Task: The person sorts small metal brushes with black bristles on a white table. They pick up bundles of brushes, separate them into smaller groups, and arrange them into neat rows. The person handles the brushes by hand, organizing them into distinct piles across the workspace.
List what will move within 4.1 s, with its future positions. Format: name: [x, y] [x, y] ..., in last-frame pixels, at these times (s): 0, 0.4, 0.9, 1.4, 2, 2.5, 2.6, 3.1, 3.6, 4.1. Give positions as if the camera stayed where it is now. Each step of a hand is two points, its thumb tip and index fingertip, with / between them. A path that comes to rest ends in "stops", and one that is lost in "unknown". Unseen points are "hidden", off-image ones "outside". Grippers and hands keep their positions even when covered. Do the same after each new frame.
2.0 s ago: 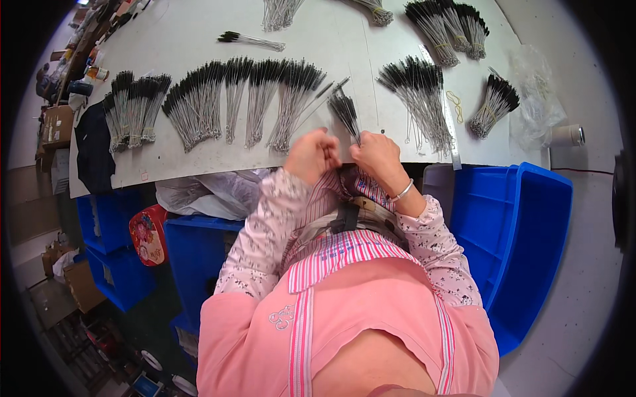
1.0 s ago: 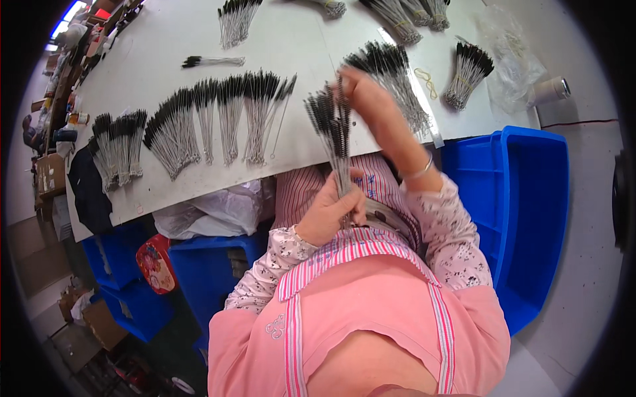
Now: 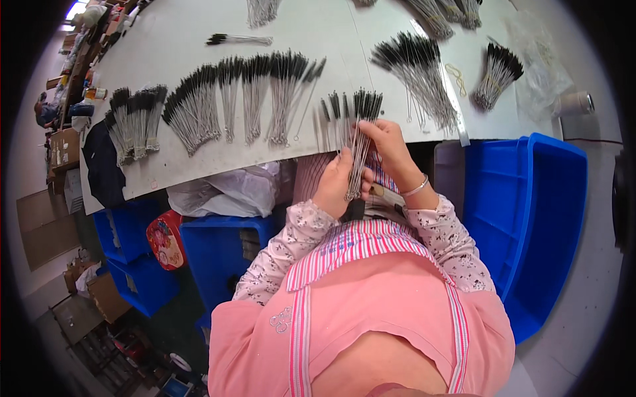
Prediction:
bundle of black-bristled wire brushes: [356, 139] [355, 143] [354, 144] [355, 149] [356, 149] [358, 147] [356, 142] [350, 65] [361, 75] [367, 154]
left hand: [347, 147]/[360, 159] [351, 156]/[361, 152] [354, 166]/[357, 158] [356, 172]/[364, 166] [362, 177]/[367, 170] [362, 181]/[360, 167] [362, 178]/[358, 163] [359, 111]/[359, 97] [366, 117]/[368, 105] [364, 172]/[374, 177]
right hand: [362, 125]/[360, 135] [364, 132]/[360, 140] [362, 143]/[361, 149] [362, 152]/[362, 160] [366, 147]/[362, 158] [370, 145]/[365, 153] [369, 143]/[362, 150] [364, 79]/[347, 87] [370, 89]/[358, 93] [362, 156]/[359, 165]

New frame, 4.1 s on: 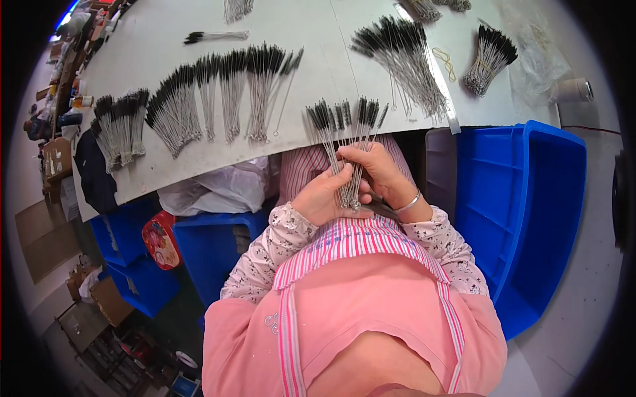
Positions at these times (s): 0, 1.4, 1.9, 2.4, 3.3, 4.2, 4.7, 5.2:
bundle of black-bristled wire brushes: [347, 147] [339, 142] [336, 98] outside [229, 2] stops
thick bundle of black-bristled wire brushes: [263, 90] [263, 90] [263, 90] [263, 90] [263, 90] [281, 68] [293, 97] [331, 73]
left hand: [347, 165]/[358, 169] [335, 172]/[350, 167] [334, 151]/[341, 149] [225, 4]/[209, 14] [247, 105]/[230, 98] [298, 91]/[292, 84] [313, 69]/[320, 58] [363, 103]/[367, 98]
right hand: [344, 148]/[342, 158] [364, 142]/[345, 151] [355, 140]/[328, 147] [351, 139]/[335, 141] [309, 94]/[303, 98] [307, 99]/[306, 88] [264, 83]/[282, 77] [360, 70]/[356, 77]

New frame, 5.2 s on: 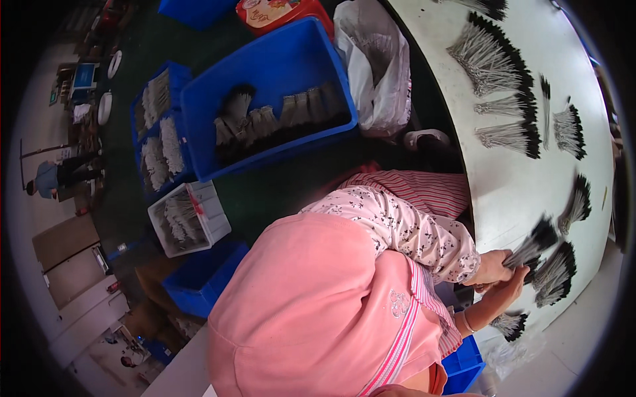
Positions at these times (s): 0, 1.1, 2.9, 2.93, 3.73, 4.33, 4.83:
thick bundle of black-bristled wire brushes: [527, 248] [501, 213] [490, 219] [490, 219] [485, 216] [481, 214] [487, 218]
left hand: [510, 276]/[508, 272] [476, 233]/[480, 226] [464, 246]/[466, 236] [464, 246]/[465, 236] [465, 241]/[466, 234] [466, 238]/[464, 230] [468, 242]/[467, 238]
right hand: [526, 271]/[518, 259] [500, 231]/[490, 227] [501, 239]/[494, 240] [504, 241]/[497, 242] [483, 231]/[475, 226] [480, 238]/[473, 233] [483, 236]/[477, 233]

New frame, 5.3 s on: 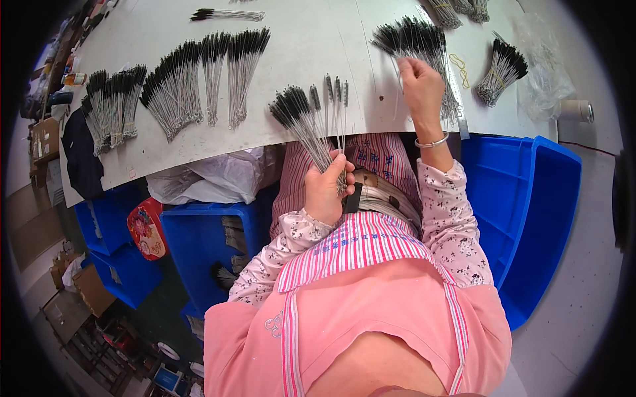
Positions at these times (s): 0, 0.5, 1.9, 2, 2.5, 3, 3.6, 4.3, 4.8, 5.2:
thick bundle of black-bristled wire brushes: [314, 132] [314, 134] [314, 135] [315, 135] [318, 129] [313, 124] [312, 124] [305, 121] [310, 124] [308, 126]
left hand: [342, 157]/[340, 153] [335, 161]/[338, 156] [335, 165]/[333, 160] [336, 165]/[335, 161] [351, 169]/[340, 154] [344, 163]/[337, 149] [341, 166]/[335, 157] [339, 154]/[330, 149] stops
right hand: [404, 58]/[406, 64] [345, 133]/[341, 142] [339, 138]/[339, 144] [337, 139]/[337, 147] [337, 137]/[337, 143] [327, 131]/[330, 136] [332, 87]/[340, 93] [390, 68]/[402, 79] [345, 122]/[343, 133] [338, 129]/[339, 138]

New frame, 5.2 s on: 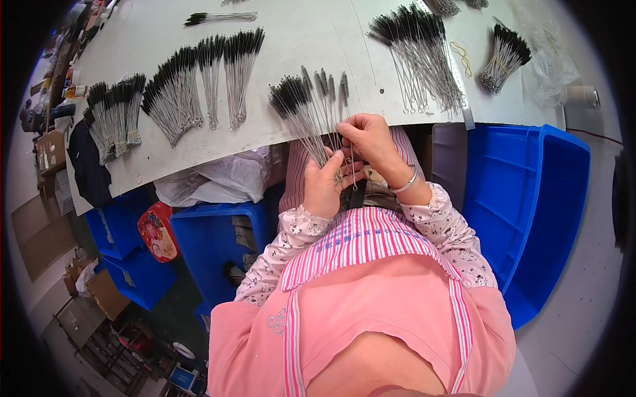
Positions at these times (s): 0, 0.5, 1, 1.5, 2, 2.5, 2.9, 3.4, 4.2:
thick bundle of black-bristled wire brushes: [309, 123] [309, 124] [319, 123] [318, 120] [323, 121] stops
a few black-bristled wire brushes: [347, 114] [333, 114] outside outside hidden hidden hidden hidden hidden
right hand: [340, 124]/[342, 133] [327, 126]/[332, 137] [292, 5]/[302, 14] outside [338, 140]/[339, 147] [344, 130]/[341, 140] [352, 126]/[348, 139] [354, 128]/[353, 133] [351, 119]/[349, 125]

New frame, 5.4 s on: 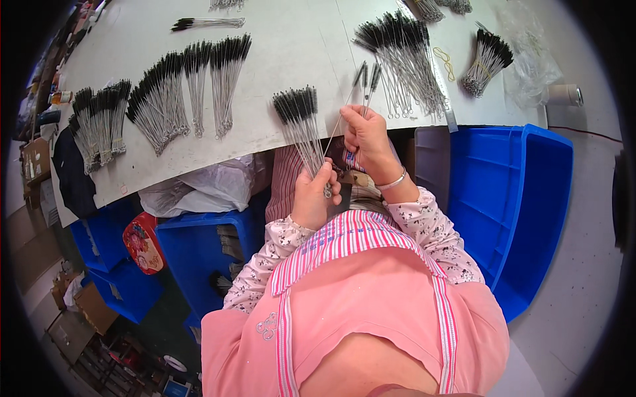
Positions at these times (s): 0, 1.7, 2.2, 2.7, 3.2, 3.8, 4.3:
small bunch of black-bristled wire brushes: [363, 102] [350, 133] [349, 135] [357, 132] [414, 65] hidden hidden
right hand: [346, 107]/[345, 111] [349, 134]/[336, 139] [352, 128]/[332, 139] [354, 141]/[346, 145] [409, 62]/[420, 50] [331, 132]/[332, 138] [339, 132]/[338, 138]

